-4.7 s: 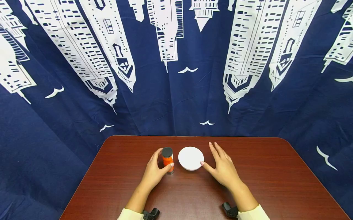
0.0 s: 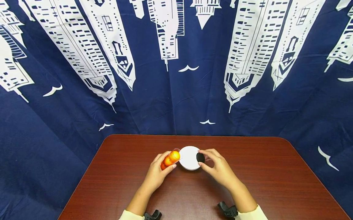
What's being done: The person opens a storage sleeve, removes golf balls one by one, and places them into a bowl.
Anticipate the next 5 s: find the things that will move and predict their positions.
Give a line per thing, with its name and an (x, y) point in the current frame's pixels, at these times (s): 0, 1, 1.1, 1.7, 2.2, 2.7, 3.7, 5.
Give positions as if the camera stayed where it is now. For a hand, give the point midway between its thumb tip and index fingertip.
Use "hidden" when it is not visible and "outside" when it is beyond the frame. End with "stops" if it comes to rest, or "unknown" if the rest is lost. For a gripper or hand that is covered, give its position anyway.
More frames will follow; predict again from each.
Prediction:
black round cap: (201, 158) (210, 160) (211, 161) (211, 165) (210, 166) (210, 166) hidden hidden
orange golf ball: (175, 156) (174, 155) (174, 155) (174, 155) (174, 156) (175, 156) (180, 159) (189, 163)
orange golf ball: (169, 161) (168, 161) (168, 161) (169, 160) (168, 160) (168, 160) (171, 159) (178, 162)
orange golf ball: (164, 166) (164, 165) (164, 165) (164, 165) (163, 165) (163, 164) (164, 158) (169, 159)
right hand: (202, 158) (212, 159) (213, 160) (213, 164) (212, 162) (210, 155) (197, 161) (193, 164)

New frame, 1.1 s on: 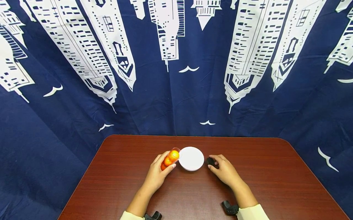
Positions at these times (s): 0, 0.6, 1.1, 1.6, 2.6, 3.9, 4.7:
orange golf ball: (174, 156) (175, 156) (174, 156) (175, 156) (180, 159) (189, 164) (193, 158)
orange golf ball: (168, 161) (169, 161) (168, 161) (168, 161) (171, 160) (178, 163) (171, 160)
orange golf ball: (164, 166) (164, 166) (163, 166) (163, 165) (164, 159) (169, 159) (166, 163)
right hand: (213, 161) (213, 165) (212, 163) (210, 156) (197, 162) (193, 164) (197, 159)

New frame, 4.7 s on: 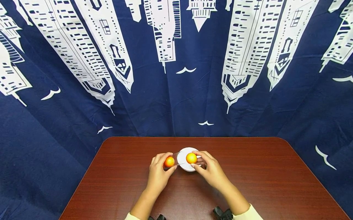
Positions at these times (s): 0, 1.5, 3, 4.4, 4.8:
orange golf ball: (191, 158) (187, 161) (191, 165) stops
right hand: (195, 159) (191, 161) (193, 155) (193, 163) (191, 165)

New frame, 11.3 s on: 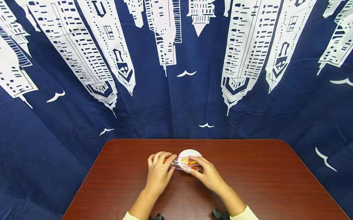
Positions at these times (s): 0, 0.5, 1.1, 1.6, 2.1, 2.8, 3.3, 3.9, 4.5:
clear plastic storage sleeve: (175, 163) (175, 162) (175, 162) (174, 162) (171, 159) (167, 158) (167, 161) stops
orange golf ball: (165, 161) (167, 159) (187, 164) (187, 162) (190, 156) (188, 163) (188, 165) stops
left hand: (179, 162) (178, 162) (179, 162) (179, 161) (176, 159) (173, 158) stops
right hand: (192, 164) (191, 165) (190, 165) (191, 163) (194, 156) (192, 163) stops

